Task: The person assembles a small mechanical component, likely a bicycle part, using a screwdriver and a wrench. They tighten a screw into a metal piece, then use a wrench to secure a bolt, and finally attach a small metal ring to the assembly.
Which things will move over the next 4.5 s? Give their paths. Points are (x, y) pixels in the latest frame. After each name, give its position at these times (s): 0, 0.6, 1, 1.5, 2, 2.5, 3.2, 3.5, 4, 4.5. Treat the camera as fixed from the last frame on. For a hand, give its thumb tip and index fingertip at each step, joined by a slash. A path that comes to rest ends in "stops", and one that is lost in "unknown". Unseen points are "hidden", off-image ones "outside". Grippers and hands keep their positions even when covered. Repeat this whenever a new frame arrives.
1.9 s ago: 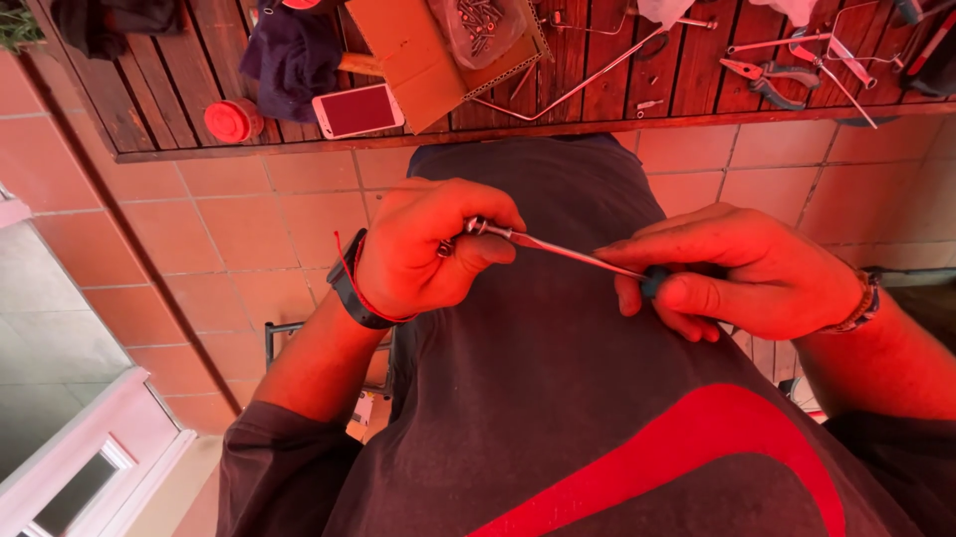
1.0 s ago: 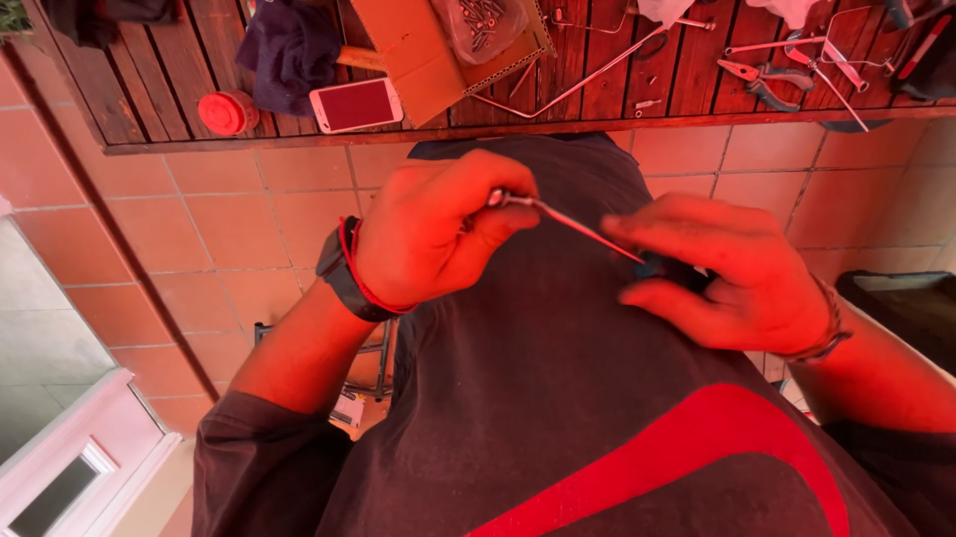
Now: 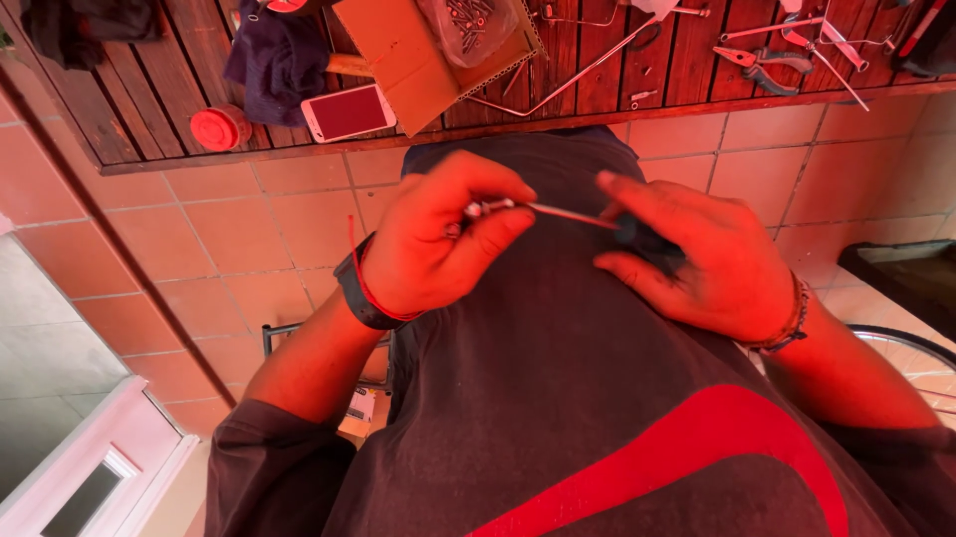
screwdriver with dark teal handle: (606, 224) (608, 223) (607, 231) (633, 260) (638, 267) (617, 246) (615, 255) (615, 238) (631, 273) (618, 248)
metal rod with chrome end fitting: (471, 210) (471, 207) (473, 212) (499, 234) (495, 241) (498, 231) (470, 233) (463, 239) (468, 263) (467, 257)
short silver screw: (497, 206) (492, 206) (492, 211) (517, 237) (522, 238) (519, 231) (495, 235) (484, 237) (491, 259) (492, 256)
left hand: (523, 216)/(522, 196) (510, 221)/(497, 204) (511, 226)/(486, 208) (537, 259)/(514, 227) (525, 257)/(541, 220) (526, 246)/(514, 242) (506, 247)/(504, 248) (498, 251)/(499, 246) (510, 268)/(500, 273) (511, 272)/(490, 278)
right hand: (600, 262)/(605, 180) (647, 235)/(630, 225) (642, 251)/(630, 229) (677, 272)/(614, 268) (688, 287)/(630, 268) (653, 280)/(630, 234) (648, 280)/(613, 247) (637, 251)/(636, 211) (688, 291)/(627, 272) (682, 222)/(643, 242)

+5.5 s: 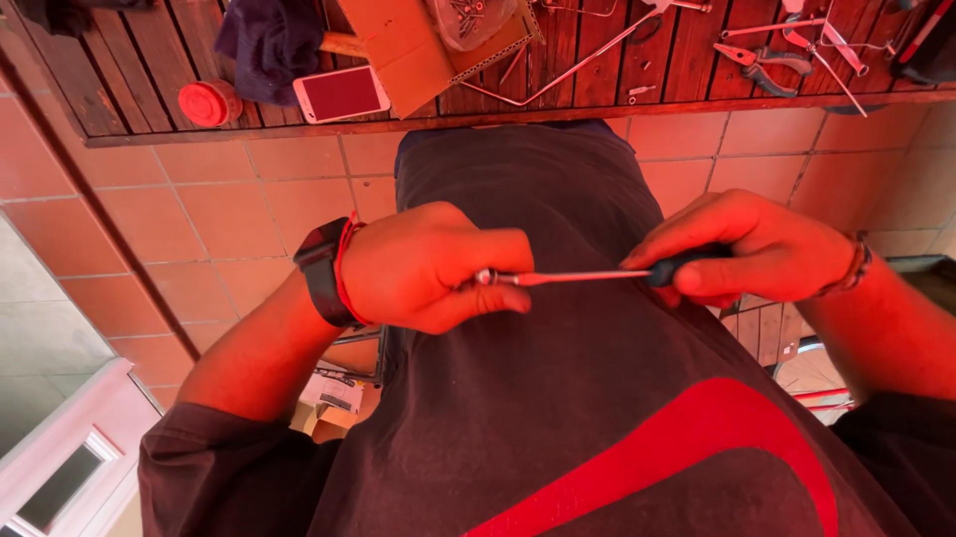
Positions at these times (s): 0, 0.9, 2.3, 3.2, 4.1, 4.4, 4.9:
screwdriver with dark teal handle: (633, 273) (615, 283) (630, 223) (642, 221) (624, 141) (626, 171) (625, 194)
metal rod with chrome end fitting: (482, 277) (518, 274) (482, 214) (463, 216) (467, 75) (474, 88) (473, 110)
short silver screw: (506, 279) hidden (509, 211) (490, 207) (486, 78) (495, 98) (494, 121)
left hand: (519, 306)/(512, 285) (553, 308)/(544, 288) (538, 228)/(527, 226) (522, 238)/(504, 238) (470, 94)/(480, 83) (473, 107)/(502, 97) (476, 125)/(506, 105)
right hand: (680, 278)/(629, 274) (665, 311)/(623, 271) (672, 222)/(654, 222) (708, 237)/(646, 231) (653, 162)/(612, 137) (677, 177)/(614, 164) (677, 194)/(609, 201)

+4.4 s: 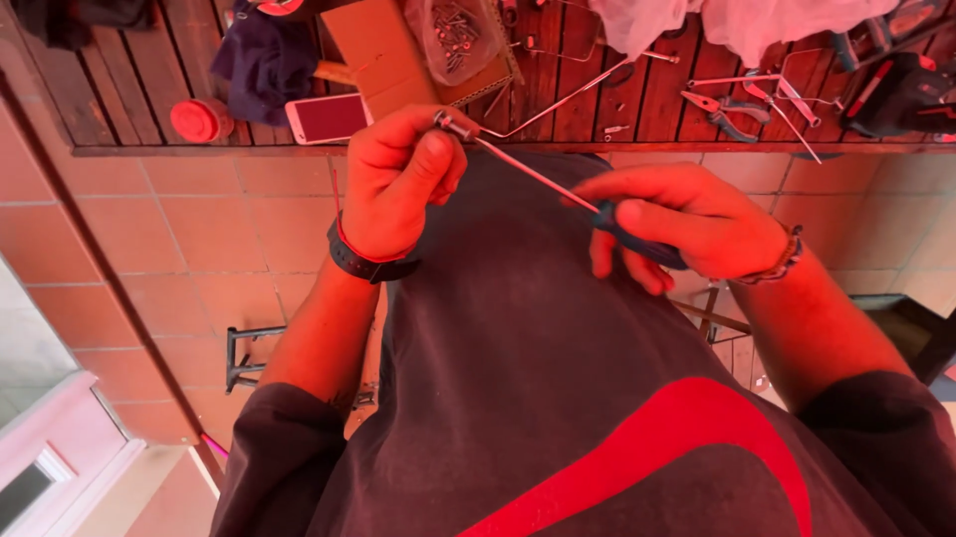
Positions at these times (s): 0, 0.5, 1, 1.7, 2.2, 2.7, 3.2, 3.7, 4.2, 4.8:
screwdriver with dark teal handle: (583, 203) (581, 224) (587, 230) (560, 219) (572, 246) (560, 228) (577, 209) (570, 184) (571, 174) (670, 98)
metal rod with chrome end fitting: (442, 121) (440, 141) (442, 151) (430, 146) (417, 136) (418, 135) (420, 137) (411, 134) (398, 126) (452, 150)
short silver screw: (462, 131) (459, 151) (462, 160) (448, 160) (441, 152) (439, 147) (442, 151) (433, 147) (423, 139) (473, 156)
left hand: (440, 138)/(469, 130) (442, 154)/(472, 138) (448, 164)/(470, 142) (442, 163)/(453, 138) (431, 153)/(454, 128) (429, 148)/(437, 119) (432, 155)/(448, 128) (424, 154)/(438, 121) (413, 144)/(427, 107) (454, 172)/(460, 136)
right hand: (627, 210)/(573, 196) (627, 225)/(567, 229) (636, 232)/(577, 236) (593, 257)/(580, 214) (617, 264)/(558, 244) (584, 259)/(557, 213) (582, 262)/(568, 194) (602, 191)/(576, 185) (591, 183)/(584, 184) (679, 109)/(671, 92)

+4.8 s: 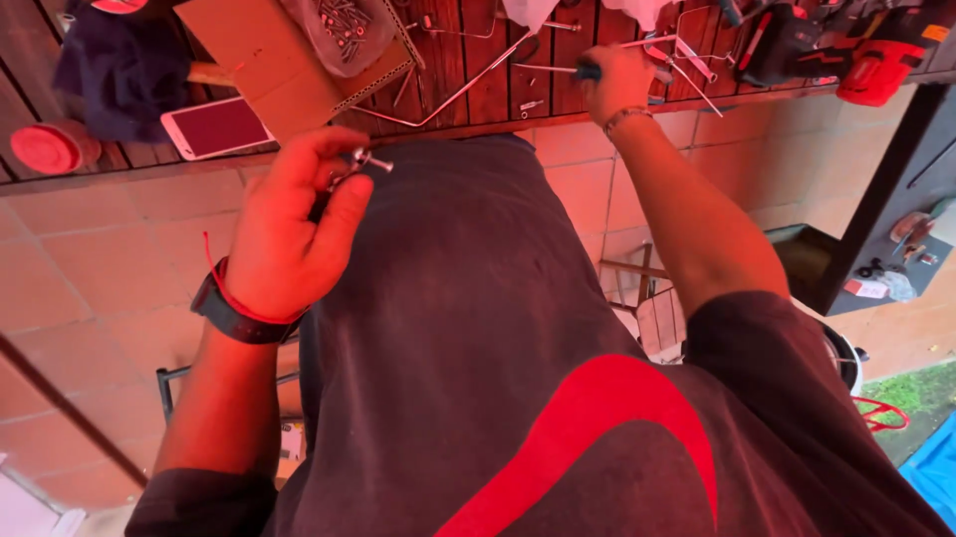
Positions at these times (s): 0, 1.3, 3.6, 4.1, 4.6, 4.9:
metal rod with chrome end fitting: (356, 160) (453, 212) (254, 205) (234, 244) (244, 226) (248, 227)
left hand: (362, 183)/(361, 143) (401, 230)/(432, 197) (265, 220)/(262, 207) (244, 255)/(243, 242) (252, 235)/(250, 224) (257, 238)/(254, 226)
right hand: (589, 81)/(580, 64) (456, 245)/(475, 181) unknown

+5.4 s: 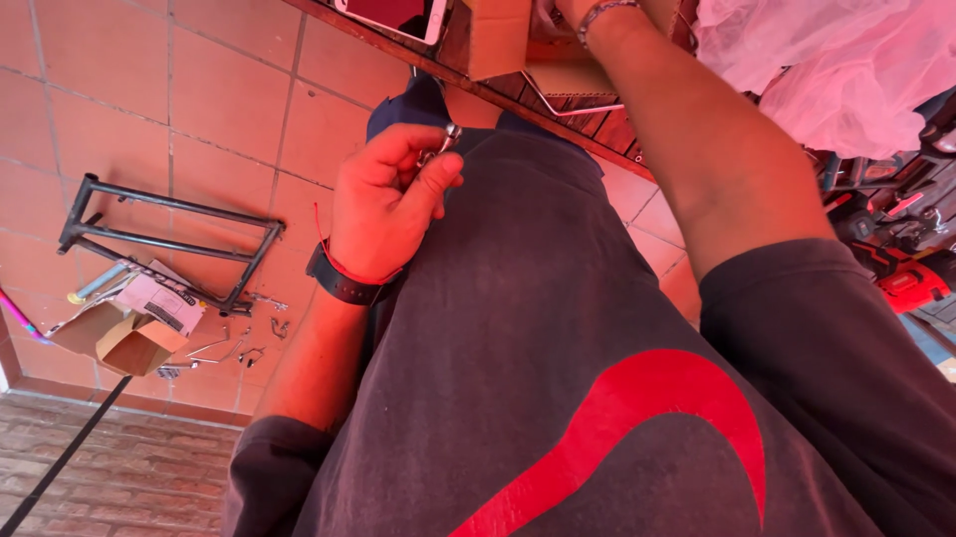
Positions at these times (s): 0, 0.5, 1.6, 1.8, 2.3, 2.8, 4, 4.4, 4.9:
metal rod with chrome end fitting: (450, 139) (468, 131) (592, 203) (593, 212) (597, 197) (596, 181) (615, 163) (625, 159) (604, 155)
long silver screw: hidden hidden (612, 216) (620, 217) (634, 209) (632, 196) (651, 183) (641, 167) (637, 171)
left hand: (453, 158)/(452, 144) (464, 155)/(470, 137) (584, 231)/(599, 181) (587, 244)/(603, 194) (591, 227)/(604, 179) (591, 215)/(603, 168) (609, 199)/(619, 157) (610, 186)/(628, 146) (600, 177)/(614, 141)

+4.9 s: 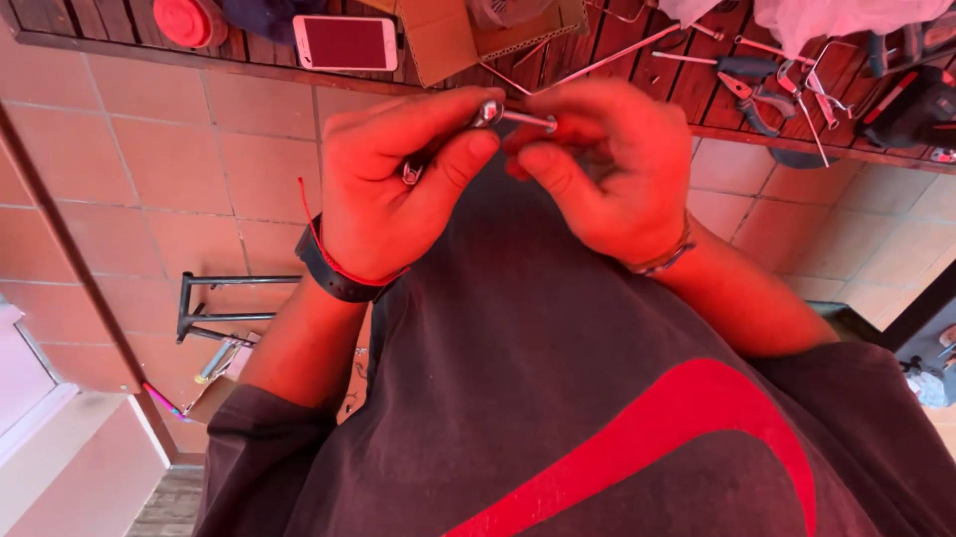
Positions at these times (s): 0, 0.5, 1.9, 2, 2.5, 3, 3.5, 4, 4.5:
metal rod with chrome end fitting: (487, 113) (499, 125) (538, 191) (523, 181) (491, 137) (522, 82) (524, 96) (488, 71) (480, 110)
long silver screw: (529, 119) (546, 136) hidden hidden (548, 145) (567, 106) (562, 115) (509, 71) hidden
left hand: (491, 136)/(491, 97) (506, 147)/(510, 101) (519, 204)/(543, 147) (512, 205)/(527, 146) (494, 160)/(509, 103) (520, 115)/(541, 64) (517, 123)/(538, 69) (489, 94)/(493, 65) (477, 124)/(487, 107)
right hand: (530, 155)/(533, 101) (591, 109)/(547, 160) (617, 187)/(602, 200) (607, 220)/(606, 140) (584, 167)/(565, 142) (600, 118)/(570, 145) (594, 111)/(530, 152) (494, 82)/(494, 71) (470, 127)/(492, 118)

